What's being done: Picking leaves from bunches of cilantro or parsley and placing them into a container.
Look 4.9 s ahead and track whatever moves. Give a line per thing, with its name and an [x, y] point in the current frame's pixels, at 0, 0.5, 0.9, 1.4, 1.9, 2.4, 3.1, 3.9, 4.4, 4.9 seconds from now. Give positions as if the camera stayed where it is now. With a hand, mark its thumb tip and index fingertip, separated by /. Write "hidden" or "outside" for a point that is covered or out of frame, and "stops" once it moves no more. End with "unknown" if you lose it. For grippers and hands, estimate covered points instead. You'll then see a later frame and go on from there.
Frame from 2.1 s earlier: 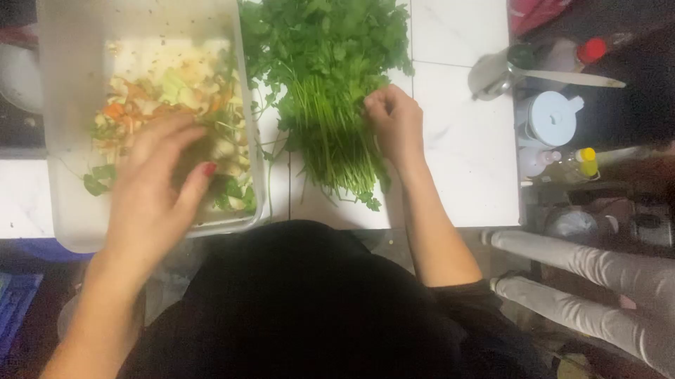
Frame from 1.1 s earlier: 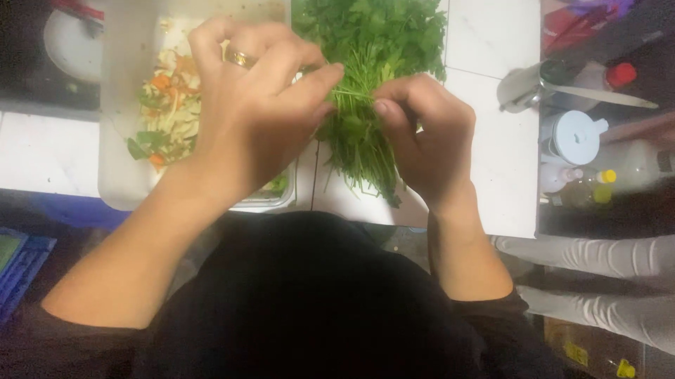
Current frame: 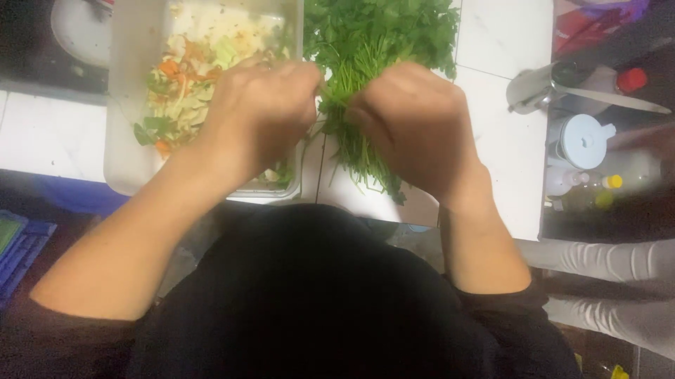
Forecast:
parsley sprig: [335, 102] [357, 94] [363, 89] [382, 108] [402, 100] [405, 98] [399, 104] [363, 99] [353, 106] [439, 107]
left hand: [298, 90]/[300, 96] [314, 119]/[320, 117] [276, 111]/[307, 108] [351, 107]/[345, 95] [350, 101]/[339, 104] [312, 81]/[309, 81] [367, 110]/[367, 85] [353, 91]/[355, 94] [340, 82]/[338, 78] [317, 61]/[317, 71]
right hand: [351, 112]/[368, 110] [381, 89]/[394, 93] [397, 83]/[400, 88] [413, 60]/[407, 73] [427, 60]/[414, 64] [443, 58]/[430, 61] [439, 62]/[424, 68] [406, 89]/[382, 83] [371, 126]/[353, 125] [447, 93]/[446, 97]

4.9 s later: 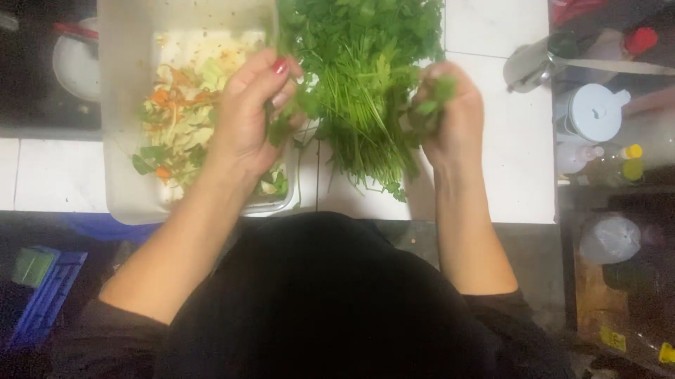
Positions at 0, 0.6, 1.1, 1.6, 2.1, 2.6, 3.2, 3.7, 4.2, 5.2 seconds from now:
parsley sprig: [422, 93] [353, 70] [357, 66] [369, 73] [353, 93] [362, 71] [369, 74] [420, 41] [347, 81] [259, 56]
handful of parsley leaves: [285, 121] [302, 159] [312, 149] [288, 131] [291, 142] [305, 162] [308, 158] [302, 153] [312, 158] [172, 154]
left hand: [285, 66]/[287, 76] [329, 107]/[336, 120] [328, 101]/[334, 113] [290, 81]/[292, 106] [298, 92]/[310, 86] [323, 124]/[338, 107] [324, 121]/[327, 136] [300, 124]/[314, 130] [308, 110]/[329, 111] [107, 85]/[138, 117]
right hand: [428, 77]/[427, 81] [362, 47]/[357, 58] [371, 34]/[368, 52] [373, 75]/[361, 80] [343, 93]/[347, 107] [371, 51]/[368, 56] [421, 26]/[417, 31] [463, 20]/[458, 36] [320, 103]/[317, 88] outside/[258, 16]

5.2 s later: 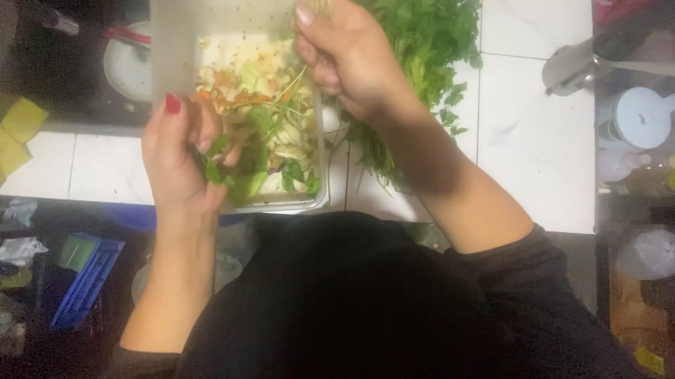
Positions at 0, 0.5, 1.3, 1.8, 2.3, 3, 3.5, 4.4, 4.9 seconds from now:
parsley sprig: [304, 68] [269, 98] hidden hidden hidden hidden hidden hidden hidden
handful of parsley leaves: [219, 160] [237, 141] [174, 143] [236, 147] [227, 152] [304, 141] [460, 154] [519, 139] [519, 139]
left hand: [169, 96]/[191, 124] [253, 93]/[247, 70] [163, 93]/[169, 98] [228, 118]/[236, 118] [211, 113]/[223, 126] [274, 101]/[293, 127] [442, 194]/[463, 163] [324, 96]/[330, 87] [377, 135]/[385, 130]
right hand: [303, 7]/[306, 31] [254, 39]/[258, 54] [222, 26]/[219, 19] [228, 91]/[234, 92] [276, 84]/[274, 65] [430, 117]/[417, 113] [454, 145]/[443, 136] [402, 138]/[408, 136] [468, 122]/[471, 128]

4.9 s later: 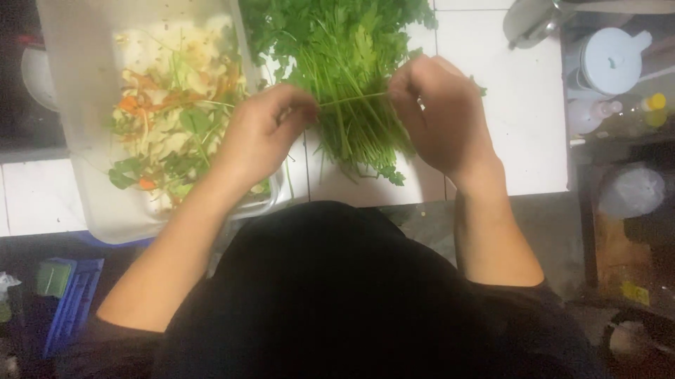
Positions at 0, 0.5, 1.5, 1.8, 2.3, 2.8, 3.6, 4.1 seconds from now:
parsley sprig: [353, 99] [318, 98] [288, 121] [279, 125] [273, 105] [256, 120] hidden hidden
left hand: [306, 114]/[313, 107] [289, 132]/[306, 124] [274, 120]/[281, 122] [258, 110]/[267, 117] [247, 136]/[254, 135] [218, 131]/[231, 120] [76, 145]/[95, 174] [341, 148]/[341, 147]
right hand: [396, 86]/[401, 93] [334, 91]/[335, 91] [291, 123]/[296, 116] [287, 125]/[297, 119] [290, 91]/[300, 92] [264, 116]/[275, 119] [225, 161]/[192, 114] [360, 102]/[316, 104]

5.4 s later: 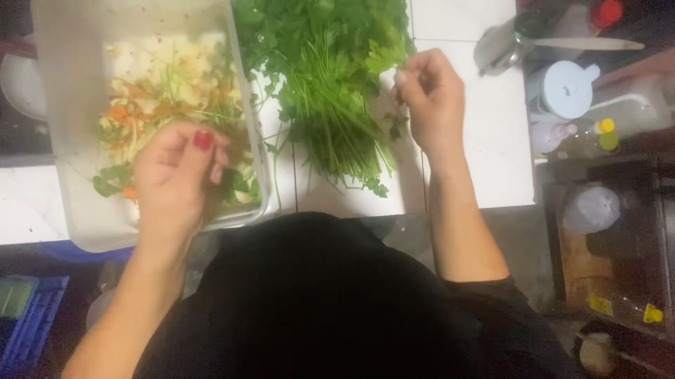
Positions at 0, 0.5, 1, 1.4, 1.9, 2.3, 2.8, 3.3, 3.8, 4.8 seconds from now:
parsley sprig: [387, 65] [331, 89] [277, 97] [269, 104] [278, 101] [286, 106] [293, 114] [287, 114] [309, 74] [311, 98]
left hand: [202, 132]/[217, 142] [284, 109]/[301, 76] [247, 96]/[251, 70] [240, 93]/[229, 89] [217, 96]/[241, 97] [285, 160]/[259, 140] [244, 147]/[260, 123] [206, 118]/[215, 108] [250, 181]/[261, 187] [282, 139]/[267, 114]
right hand: [401, 75]/[406, 73] [334, 99]/[337, 93] [283, 98]/[291, 104] [273, 102]/[293, 106] [300, 88]/[315, 96] [311, 85]/[326, 87] [316, 103]/[329, 102] [304, 105]/[324, 110] [325, 60]/[330, 73] outside/[360, 29]

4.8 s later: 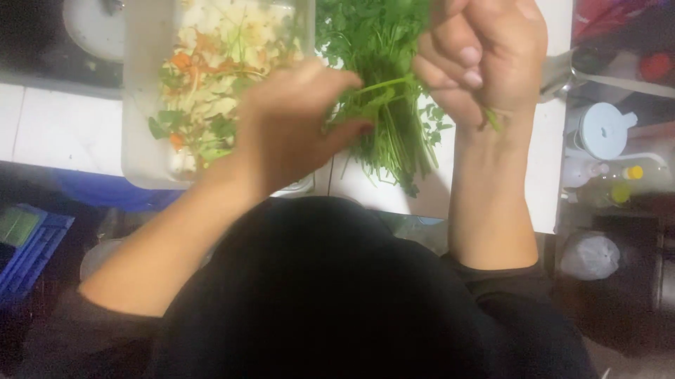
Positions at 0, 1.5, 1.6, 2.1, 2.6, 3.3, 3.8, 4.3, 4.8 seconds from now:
parsley sprig: [395, 84] [385, 89] [401, 81] [368, 76] [339, 63] [239, 75] hidden hidden hidden
left hand: [355, 119]/[347, 93] [257, 83]/[259, 85] [226, 69]/[232, 72] [322, 101]/[330, 83] [201, 78]/[209, 80] [208, 123]/[211, 121] [359, 138]/[351, 110] [503, 181]/[522, 108] [279, 52]/[300, 37]
right hand: outside/[465, 27] outside/[481, 26] outside/[494, 22] outside/[437, 27] outside/[388, 3] [244, 80]/[249, 65] [312, 137]/[338, 79] [529, 118]/[500, 99] [471, 92]/[473, 88]

